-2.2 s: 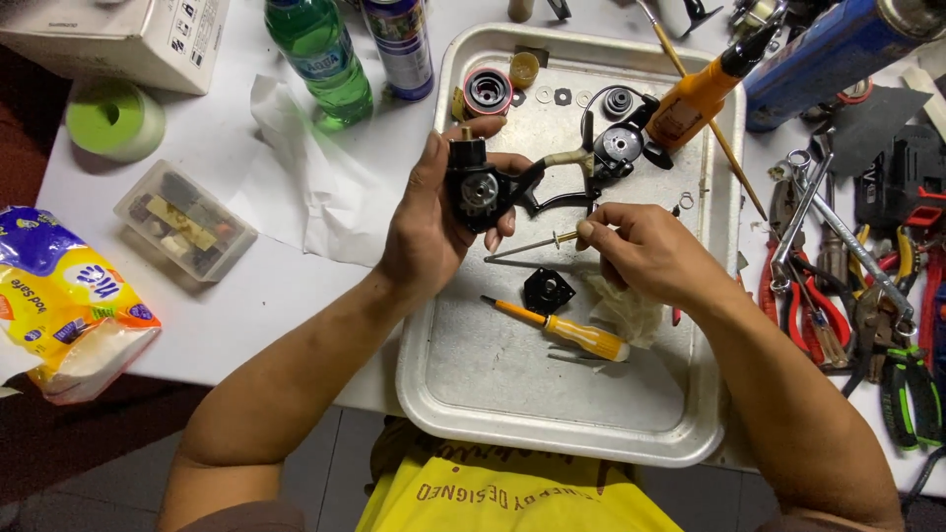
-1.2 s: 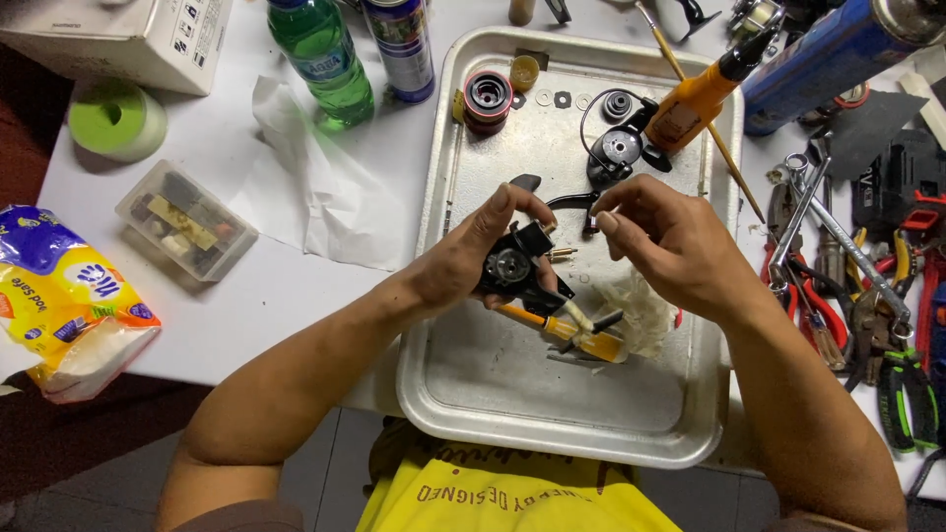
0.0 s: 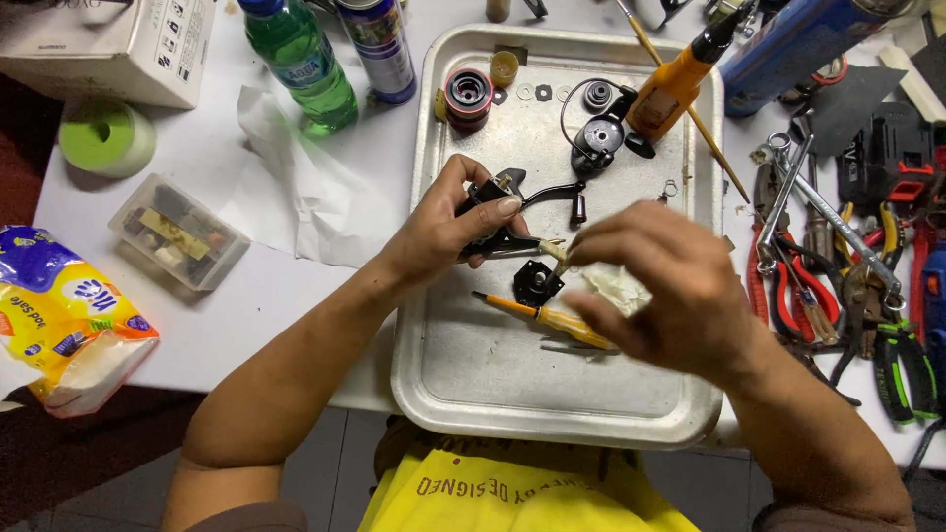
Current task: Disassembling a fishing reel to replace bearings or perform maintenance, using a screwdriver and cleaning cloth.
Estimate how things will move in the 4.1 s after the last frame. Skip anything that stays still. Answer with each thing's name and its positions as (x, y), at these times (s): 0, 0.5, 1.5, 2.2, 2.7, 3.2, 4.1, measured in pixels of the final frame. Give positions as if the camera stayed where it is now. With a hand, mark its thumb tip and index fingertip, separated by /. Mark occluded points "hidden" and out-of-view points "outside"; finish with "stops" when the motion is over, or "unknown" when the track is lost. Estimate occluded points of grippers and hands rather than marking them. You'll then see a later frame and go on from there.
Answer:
black fishing reel body: (492, 219) (469, 193) (449, 164) (455, 162) (484, 173) (492, 186) (502, 202)
left hand: (514, 205)/(484, 194) (490, 192)/(464, 167) (449, 129)/(450, 134) (451, 145)/(450, 128) (491, 201)/(488, 130) (499, 221)/(491, 150) (514, 230)/(495, 162)
right hand: (560, 297)/(575, 262) outside/(510, 527) (586, 266)/(597, 249) (610, 285)/(619, 271) (608, 184)/(629, 132) (606, 184)/(607, 147) (672, 166)/(649, 140)

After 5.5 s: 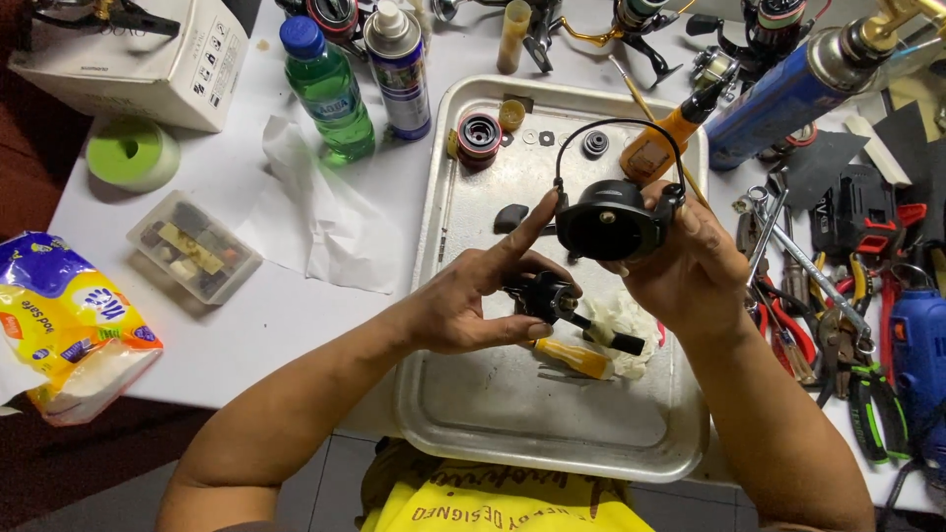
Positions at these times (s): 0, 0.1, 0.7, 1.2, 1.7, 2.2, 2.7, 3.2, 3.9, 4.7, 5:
black fishing reel body: (541, 296) (542, 296) (545, 294) (520, 252) (517, 262) (522, 265) (528, 268) (533, 271) (499, 226) (516, 245) (541, 278)
black reel rotor with bail wire: (609, 220) (612, 220) (612, 220) (586, 236) (566, 251) (560, 274) (565, 273) (583, 247) (604, 209) stops
left hand: (545, 326)/(554, 197) (544, 331)/(555, 200) (545, 326)/(562, 192) (536, 290)/(528, 189) (535, 286)/(541, 210) (512, 270)/(536, 246) (515, 274)/(529, 255) (518, 265)/(536, 246) (472, 224)/(498, 208) (491, 237)/(532, 218) (522, 265)/(558, 253)
right hand: (687, 210)/(647, 203) (690, 210)/(646, 202) (693, 207)/(646, 206) (631, 284)/(628, 246) (585, 307)/(583, 276) (574, 327)/(570, 304) (588, 354)/(586, 296) (630, 298)/(624, 266) (614, 239)/(616, 215) (610, 250)/(615, 215) (619, 249)/(627, 210)

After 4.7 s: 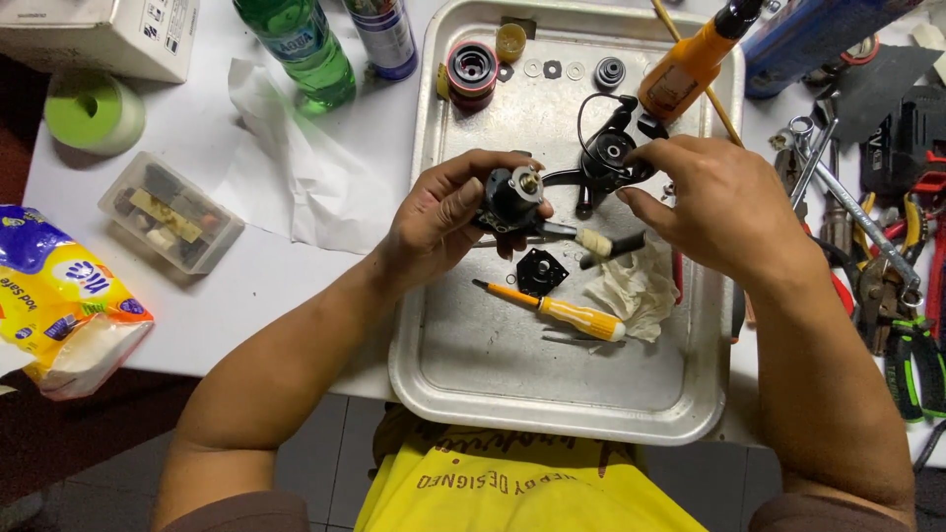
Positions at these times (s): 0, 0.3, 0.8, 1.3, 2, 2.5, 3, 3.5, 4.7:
black fishing reel body: (510, 199) (540, 237) (509, 199) (504, 190) (514, 194) (522, 197) (522, 202) (531, 212) (498, 184)
left hand: (479, 192)/(529, 166) (516, 223)/(560, 207) (484, 177)/(518, 169) (477, 166)/(508, 153) (485, 175)/(509, 165) (492, 184)/(511, 171) (494, 178)/(506, 171) (513, 207)/(540, 184) (472, 154)/(490, 159)
right hand: (622, 199)/(629, 158) (632, 197)/(643, 151) (644, 168)/(648, 140) (661, 194)/(657, 161) (625, 202)/(637, 137) (604, 202)/(610, 154) (613, 196)/(617, 135) (608, 202)/(611, 159) (608, 180)/(637, 120)

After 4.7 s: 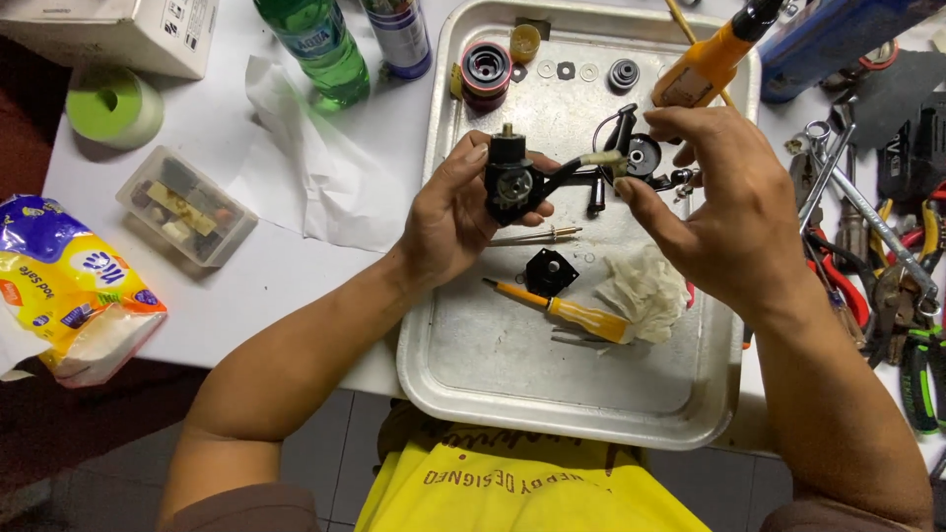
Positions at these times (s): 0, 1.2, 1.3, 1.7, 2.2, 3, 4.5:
black fishing reel body: (511, 183) (492, 175) (497, 174) (516, 206) (510, 186) (495, 179) (519, 242)
yellow and white screwdriver: (566, 309) (566, 309) (566, 309) (566, 309) (566, 309) (567, 311) (683, 211)
left hand: (486, 153)/(504, 159) (468, 146)/(512, 141) (497, 175)/(519, 152) (533, 234)/(549, 186) (526, 195)/(543, 166) (494, 157)/(517, 137) (556, 271)/(559, 230)
right hand: (623, 182)/(654, 121) (646, 277)/(665, 286) (654, 272)/(667, 284) (657, 270)/(661, 286) (650, 269)/(685, 241) (591, 328)/(613, 309) (715, 210)/(707, 189)

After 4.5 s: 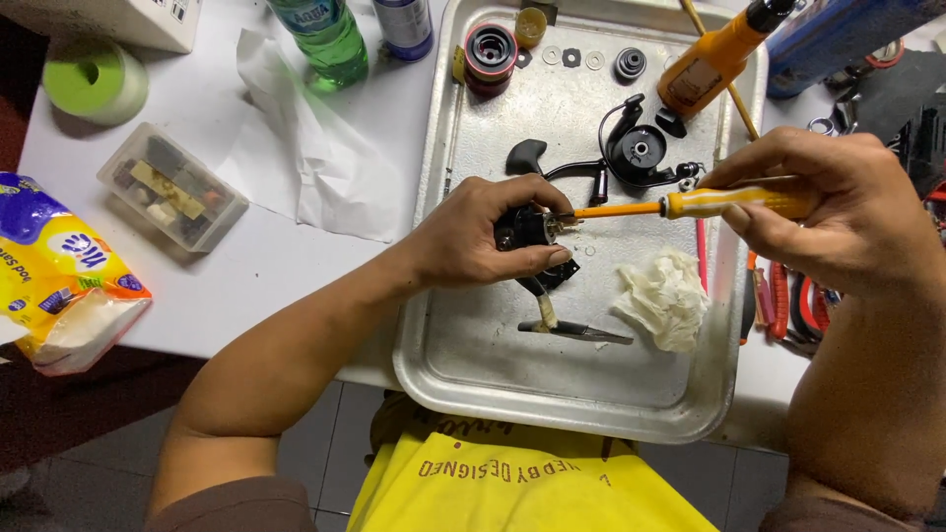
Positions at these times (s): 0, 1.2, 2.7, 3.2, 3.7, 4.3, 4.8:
black fishing reel body: (525, 232) (517, 228) (498, 211) stops
yellow and white screwdriver: (695, 204) (672, 201) (659, 177) (659, 178) (661, 181) (664, 184) (667, 177)
left hand: (562, 263)/(566, 221) (553, 250)/(566, 220) (527, 235)/(537, 200) (530, 236)/(532, 207) (530, 240)/(529, 210) (532, 239)/(534, 206) (533, 239)/(538, 206)
right hand: (725, 204)/(717, 183) (693, 208)/(693, 193) (736, 166)/(714, 120) (709, 172)/(726, 125) (747, 176)/(715, 123) (736, 187)/(726, 121) (721, 187)/(758, 112)

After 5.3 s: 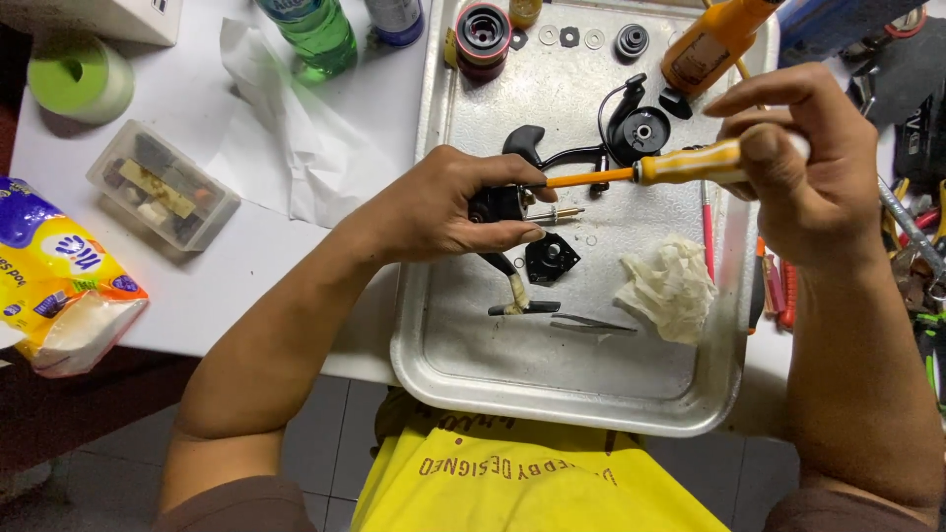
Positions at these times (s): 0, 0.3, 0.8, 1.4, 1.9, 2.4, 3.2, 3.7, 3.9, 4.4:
yellow and white screwdriver: (670, 168) (670, 168) (676, 172) (674, 165) (677, 162) (702, 162) (676, 188) (673, 196) stops
right hand: (757, 137)/(724, 108) (751, 141)/(729, 104) (782, 158)/(739, 105) (766, 145)/(723, 114) (741, 179)/(753, 75) (768, 158)/(783, 118) (724, 202)/(736, 152) (722, 219)/(724, 179) (727, 215)/(728, 173) (710, 185)/(700, 168)

